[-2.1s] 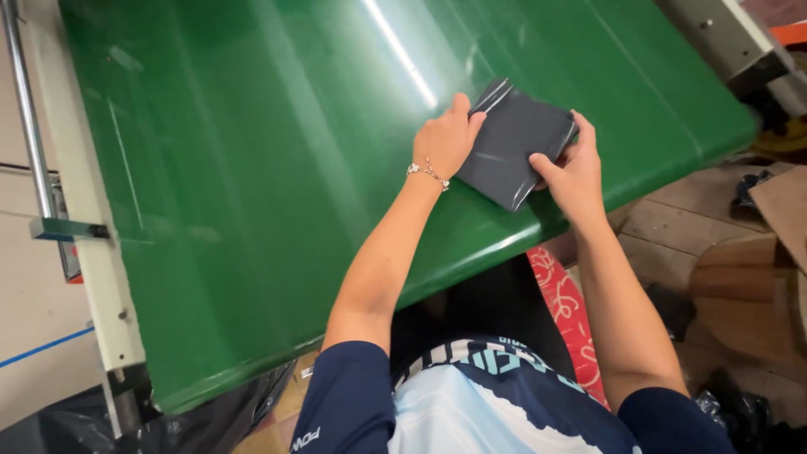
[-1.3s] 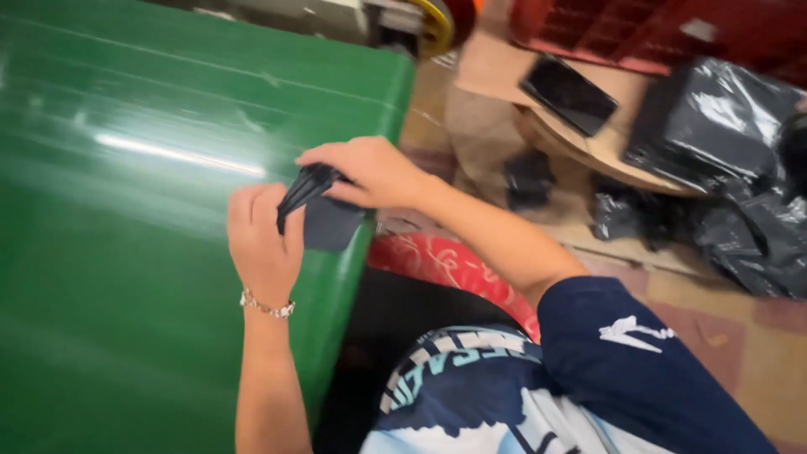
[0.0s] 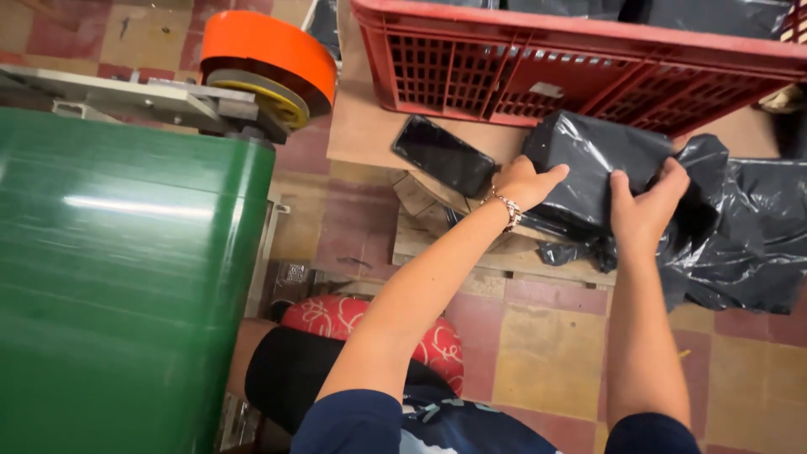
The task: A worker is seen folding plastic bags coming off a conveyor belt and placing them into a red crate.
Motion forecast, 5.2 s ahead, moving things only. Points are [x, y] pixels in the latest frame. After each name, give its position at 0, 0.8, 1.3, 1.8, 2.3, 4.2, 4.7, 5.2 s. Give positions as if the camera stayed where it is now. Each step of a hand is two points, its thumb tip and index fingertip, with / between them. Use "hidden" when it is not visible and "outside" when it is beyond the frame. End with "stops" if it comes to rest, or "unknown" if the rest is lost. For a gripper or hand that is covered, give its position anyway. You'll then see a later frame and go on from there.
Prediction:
folded black plastic bag bundle: [598, 166] [635, 195] [655, 18] outside hidden hidden hidden hidden
black plastic bag: hidden hidden hidden [104, 281] [104, 281] [104, 281] [112, 277] [121, 272]
left hand: [567, 167]/[529, 169] [592, 207]/[576, 189] [487, 225]/[451, 130] [248, 394]/[239, 369] [198, 447]/[189, 426] outside unknown
right hand: [622, 172]/[665, 159] [649, 210]/[668, 203] outside outside [518, 86]/[520, 63] unknown

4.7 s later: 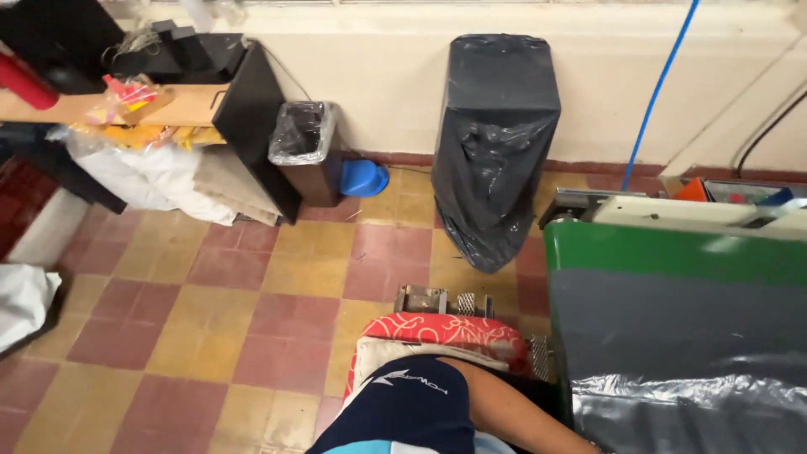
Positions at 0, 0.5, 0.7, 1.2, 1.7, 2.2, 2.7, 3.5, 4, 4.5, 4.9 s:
black plastic bag: [683, 359] [683, 359] [683, 359] [683, 359] [683, 359] [683, 359] [683, 359] [683, 359] [713, 370] [711, 374] [724, 375]

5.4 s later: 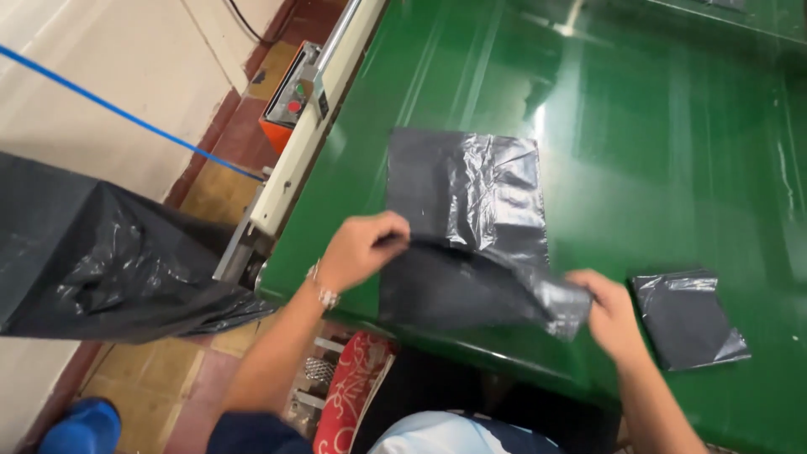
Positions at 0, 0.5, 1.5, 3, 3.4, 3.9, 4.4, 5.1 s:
black plastic bag: [469, 240] [472, 216] [466, 215] [468, 242] [485, 257] [479, 252] [625, 301] [652, 311]
left hand: [409, 245]/[411, 240] [423, 154]/[402, 138] [485, 243]/[479, 200] [411, 276]/[403, 282] [467, 207]/[472, 250] [490, 232]/[474, 218] [638, 274]/[623, 257] [682, 292]/[683, 275]
right hand: [581, 296]/[566, 287] [539, 196]/[551, 190] [524, 188]/[542, 153] [459, 308]/[450, 265] [491, 306]/[482, 307] [512, 280]/[507, 269] [673, 333]/[737, 337] [708, 339]/[805, 333]

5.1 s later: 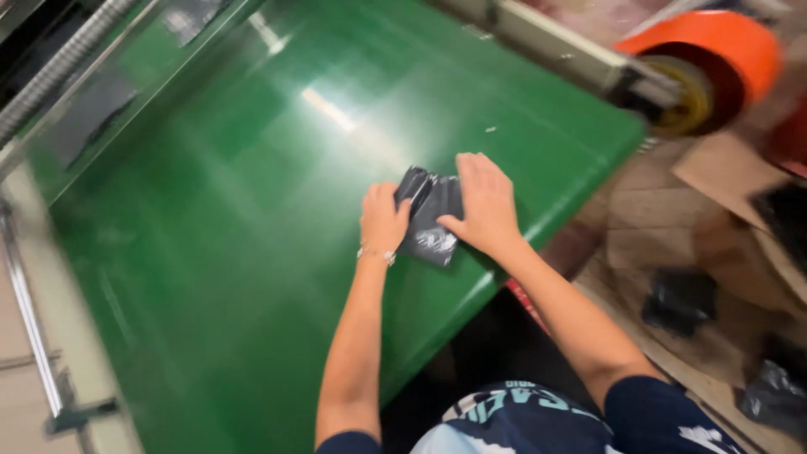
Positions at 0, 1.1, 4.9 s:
black plastic bag: [431, 217] outside hidden
black plastic bag: [431, 217] outside hidden
left hand: [409, 203]/[396, 192] [499, 372]/[501, 362] [494, 308]/[474, 282]
right hand: [441, 221]/[459, 156] outside unknown

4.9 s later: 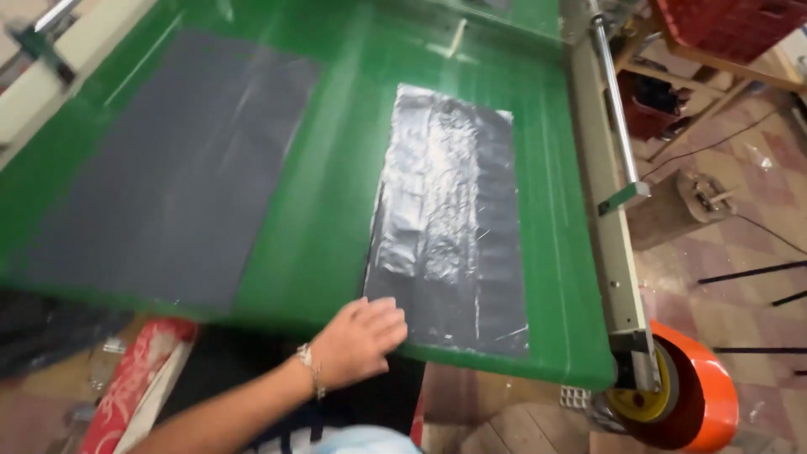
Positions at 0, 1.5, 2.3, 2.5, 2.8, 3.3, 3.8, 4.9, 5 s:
black plastic bag: [448, 221] [420, 203] [379, 278] [388, 271] [385, 268] [366, 270] [360, 288] [369, 292] [366, 294]
left hand: [391, 377]/[404, 342] [338, 297]/[338, 302] [335, 203]/[336, 193] [335, 200]/[337, 190] [334, 192]/[331, 177] [320, 284]/[338, 256] [272, 274]/[283, 261] [335, 330]/[344, 336] [362, 276]/[356, 303]

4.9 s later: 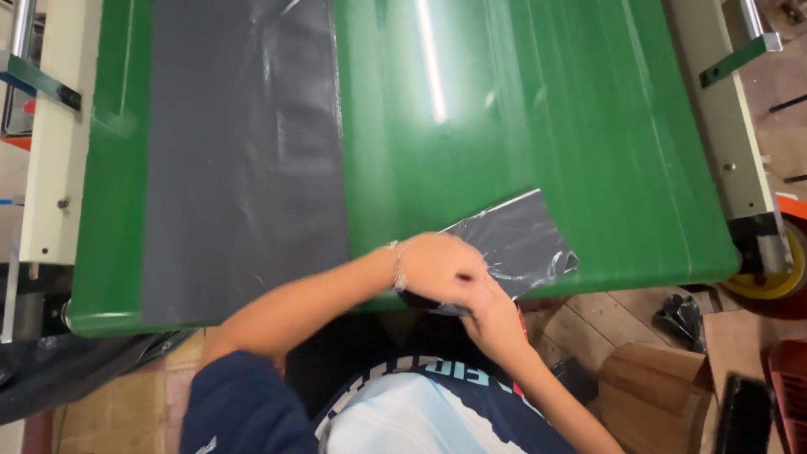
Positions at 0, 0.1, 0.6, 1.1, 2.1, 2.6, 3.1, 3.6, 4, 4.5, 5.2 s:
black plastic bag: [502, 250] [496, 252] [520, 235] [500, 218] stops
black plastic bag: [243, 151] [243, 151] [243, 151] [239, 163] [243, 154] [249, 167] [246, 152] [286, 196] [322, 159] [321, 160] [311, 196]
left hand: [482, 298]/[487, 298] [485, 232]/[482, 259] [491, 200]/[478, 203] [339, 321]/[325, 251] [312, 308]/[288, 259] [261, 279]/[252, 275] [245, 297]/[223, 264] [180, 317]/[185, 301] [201, 114]/[192, 104] [205, 100]/[192, 93] [172, 175]/[196, 173]
right hand: [456, 306]/[452, 278] [471, 303]/[457, 278] [538, 275]/[527, 259] [372, 312]/[363, 270] [314, 270]/[299, 245] [307, 288]/[288, 236] [310, 238]/[304, 234] [384, 275]/[377, 270] [373, 114]/[370, 101] [342, 89]/[348, 46] [361, 202]/[354, 200]

